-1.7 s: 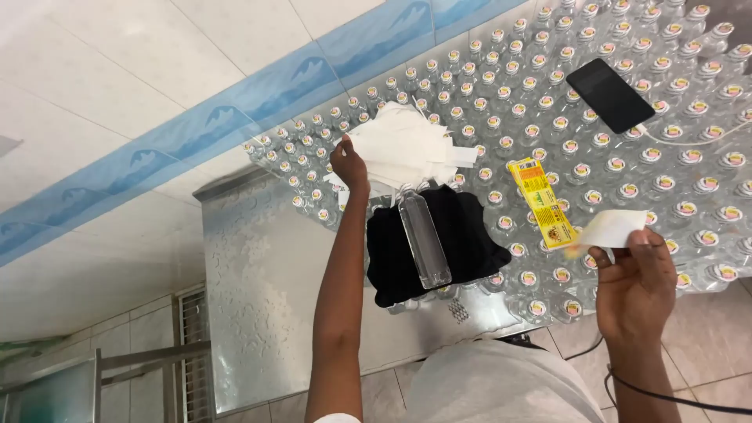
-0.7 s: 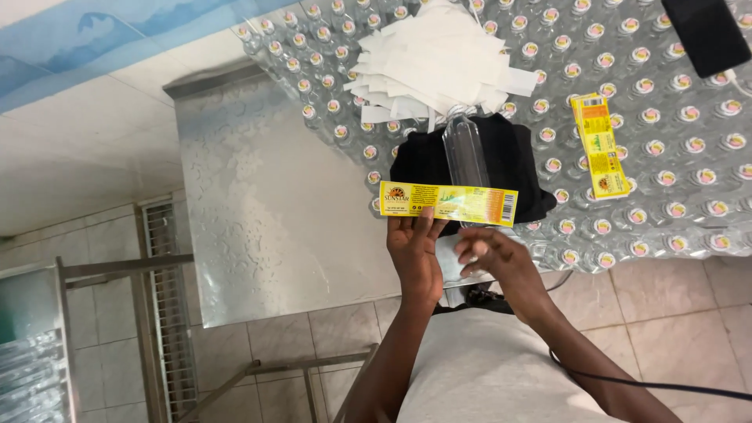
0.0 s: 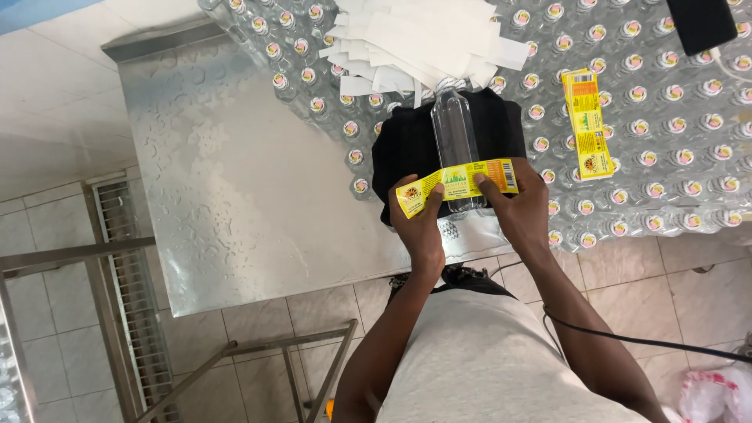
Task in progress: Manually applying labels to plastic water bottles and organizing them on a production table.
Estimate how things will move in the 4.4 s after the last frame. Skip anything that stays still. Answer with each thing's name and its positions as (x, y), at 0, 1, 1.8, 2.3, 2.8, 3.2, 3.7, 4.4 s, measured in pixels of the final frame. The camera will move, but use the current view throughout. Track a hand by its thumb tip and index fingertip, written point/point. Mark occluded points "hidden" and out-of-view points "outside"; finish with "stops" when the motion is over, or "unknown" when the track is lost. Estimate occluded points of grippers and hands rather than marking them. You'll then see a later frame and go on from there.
clear plastic water bottle: (456, 146) (456, 143) (410, 187) (379, 235) (367, 255) (407, 197) (406, 279) (301, 371)
yellow bottle label: (457, 182) (456, 176) (459, 215) (436, 226) (409, 290) (349, 266) (345, 264) (319, 353)
left hand: (444, 185)/(413, 175) (449, 181)/(419, 169) (389, 204)/(324, 146) (392, 216)/(308, 195) (387, 242)/(307, 180) (396, 271)/(332, 252) (388, 328)/(332, 257) (324, 353)/(308, 353)
right hand: (474, 179)/(489, 170) (458, 193)/(491, 175) (470, 244)/(487, 166) (419, 270)/(427, 205) (426, 256)/(412, 228) (386, 220)/(404, 183) (381, 305)/(383, 265) (316, 411)/(254, 398)

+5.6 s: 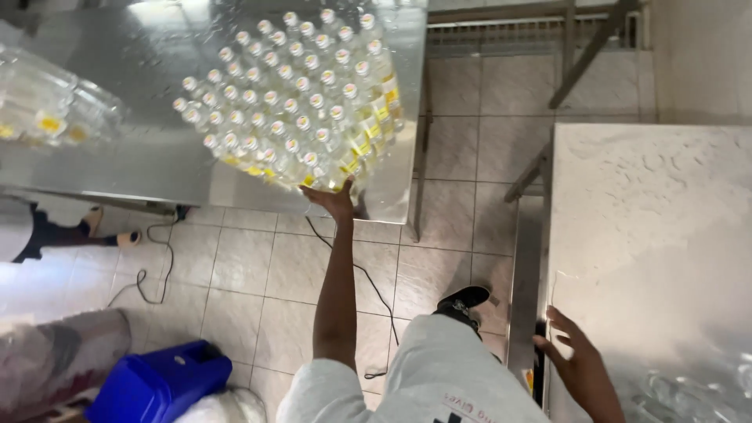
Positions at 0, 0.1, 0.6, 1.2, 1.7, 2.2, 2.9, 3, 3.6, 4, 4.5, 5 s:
clear plastic water bottle: (328, 170) (321, 171) (337, 177) (320, 170) (283, 140) hidden hidden hidden hidden hidden hidden hidden
cluster of labeled water bottles: (294, 103) (294, 103) (294, 103) (293, 79) (284, 69) (280, 74) (276, 65) (273, 59) (270, 58) (270, 58) hidden hidden
left hand: (352, 176)/(298, 186) (349, 174)/(293, 185) (364, 185)/(301, 183) (342, 171)/(284, 169) (310, 151)/(257, 147) (335, 147)/(290, 146) (374, 88)/(320, 91) (368, 85)/(316, 86) (379, 93)/(344, 101) (518, 208)/(539, 214) outside outside
right hand: (538, 338)/(550, 310) (500, 322)/(521, 283) (371, 192)/(392, 136) (325, 170)/(350, 118) (290, 146)/(322, 94) (368, 153)/(377, 132) (367, 81)/(363, 24) (360, 74)/(353, 13) (382, 85)/(402, 40) (520, 218)/(548, 197) outside outside

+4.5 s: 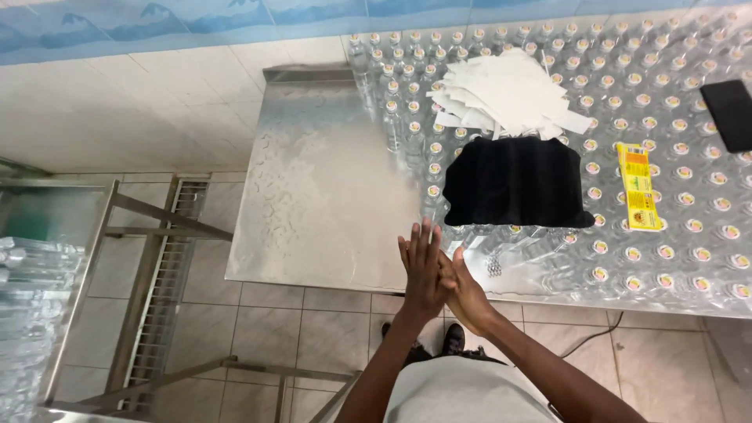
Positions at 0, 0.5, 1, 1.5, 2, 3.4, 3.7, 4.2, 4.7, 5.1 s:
clear plastic water bottle: hidden (394, 136) (374, 136) (463, 182) (491, 182) (511, 165) stops
yellow bottle label: (638, 186) (638, 186) (638, 186) (638, 186) (647, 179) (591, 188) (603, 186) (573, 169) (662, 177) (705, 188)
white backing strip: hidden hidden hidden hidden hidden (574, 199) (581, 196) (560, 199) (620, 208) (617, 202)
left hand: (453, 282)/(437, 229) (392, 155)/(369, 124) (384, 142)/(362, 127) (470, 151)/(457, 146) (508, 146)/(469, 145) (555, 185)/(557, 183) (556, 195)/(556, 196) (549, 152)/(548, 152) (556, 182)/(568, 185) (618, 201)/(623, 192)
right hand: (460, 249)/(422, 239) (512, 255)/(502, 244) (657, 331)/(658, 326) (636, 251)/(631, 229) (632, 239)/(628, 221) (566, 194)/(573, 179) (606, 185)/(605, 182) (659, 193)/(658, 179) (687, 199)/(680, 196) (623, 209)/(624, 201)

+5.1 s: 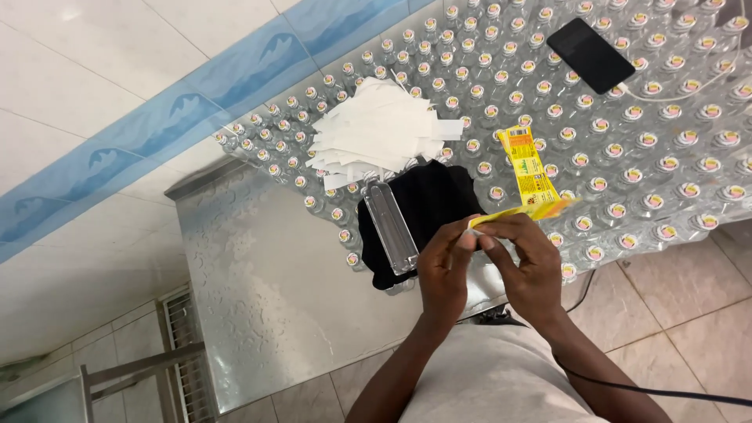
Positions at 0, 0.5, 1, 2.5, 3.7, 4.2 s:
clear plastic water bottle: (390, 227) (390, 227) (390, 227) (390, 227) (381, 219) (350, 254)
yellow bottle label: (523, 213) (523, 174) (515, 203) (399, 249) (398, 240) (402, 257)
white backing strip: (475, 233) (409, 156) hidden hidden hidden hidden
left hand: (471, 236)/(478, 218) (360, 138)/(370, 146) (371, 174)/(370, 172) (388, 261)/(381, 255) (392, 252)/(382, 248) (344, 241)/(320, 213)
right hand: (483, 237)/(481, 228) (580, 198)/(586, 194) (538, 216)/(540, 205) (417, 250)/(425, 237) (396, 252)/(431, 224) (407, 293)/(415, 225)

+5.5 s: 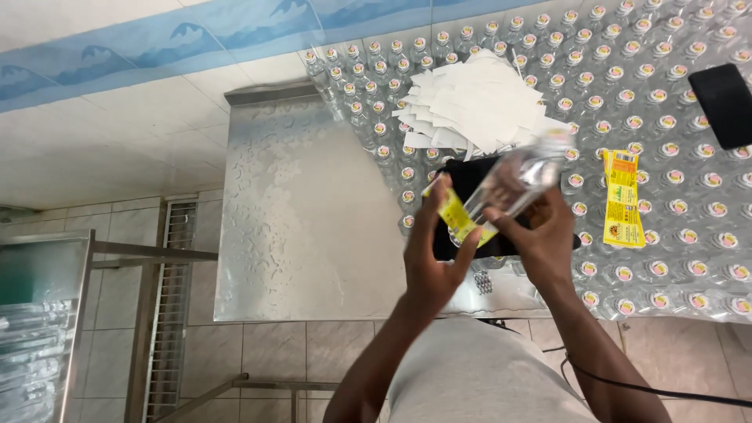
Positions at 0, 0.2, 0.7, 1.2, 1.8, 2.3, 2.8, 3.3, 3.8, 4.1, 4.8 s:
clear plastic water bottle: (511, 188) (524, 203) (421, 314) (314, 358) outside outside hidden hidden hidden hidden hidden
yellow bottle label: (456, 214) (451, 201) (384, 268) (313, 341) outside hidden hidden hidden hidden hidden hidden
clear plastic water bottle: hidden hidden hidden hidden hidden hidden hidden hidden (390, 174) (382, 173) (519, 200)
left hand: (484, 233)/(447, 185) (474, 248)/(455, 217) (398, 278)/(382, 265) (324, 342)/(302, 349) outside outside outside (316, 261)/(299, 254) (397, 173)/(378, 155) (382, 176)/(345, 158) (507, 160)/(470, 164)
right hand: (488, 220)/(514, 192) (477, 232)/(524, 198) (414, 331)/(399, 301) (346, 339)/(315, 318) (367, 308)/(343, 296) (367, 304)/(345, 294) (374, 293)/(352, 280) (444, 280)/(432, 264) (580, 292)/(574, 274) (634, 262)/(630, 239) (631, 243)/(626, 232)

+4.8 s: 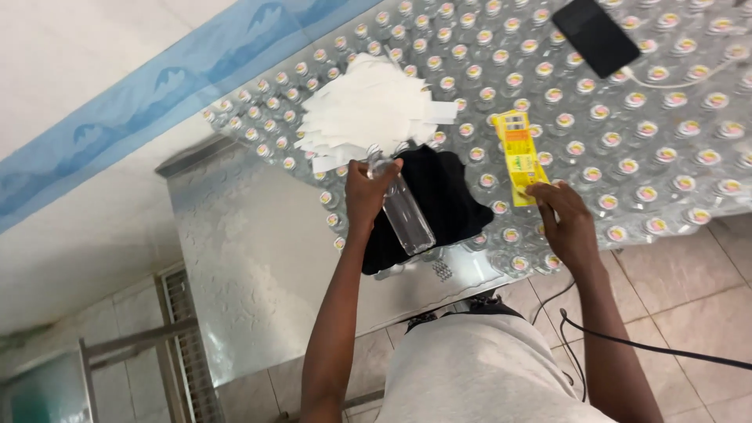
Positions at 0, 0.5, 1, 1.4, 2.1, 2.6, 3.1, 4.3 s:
yellow bottle label: (521, 159) (507, 197) (446, 203) (454, 218) (442, 216) (466, 197) (471, 210) (433, 202)
white backing strip: hidden (507, 199) (445, 205) (448, 215) (449, 257) (457, 192) (459, 214) hidden
left hand: (396, 162)/(371, 172) (429, 179)/(421, 164) (421, 206)/(420, 194) (434, 215)/(430, 202) (423, 205)/(406, 181) (464, 237)/(461, 203) (449, 202)/(464, 199) (417, 252)/(393, 227)
right hand: (539, 200)/(530, 191) (525, 183)/(527, 155) (432, 212)/(440, 185) (449, 208)/(449, 197) (464, 212)/(465, 188) (478, 206)/(484, 201) (470, 219)/(473, 212) (410, 263)/(410, 226)

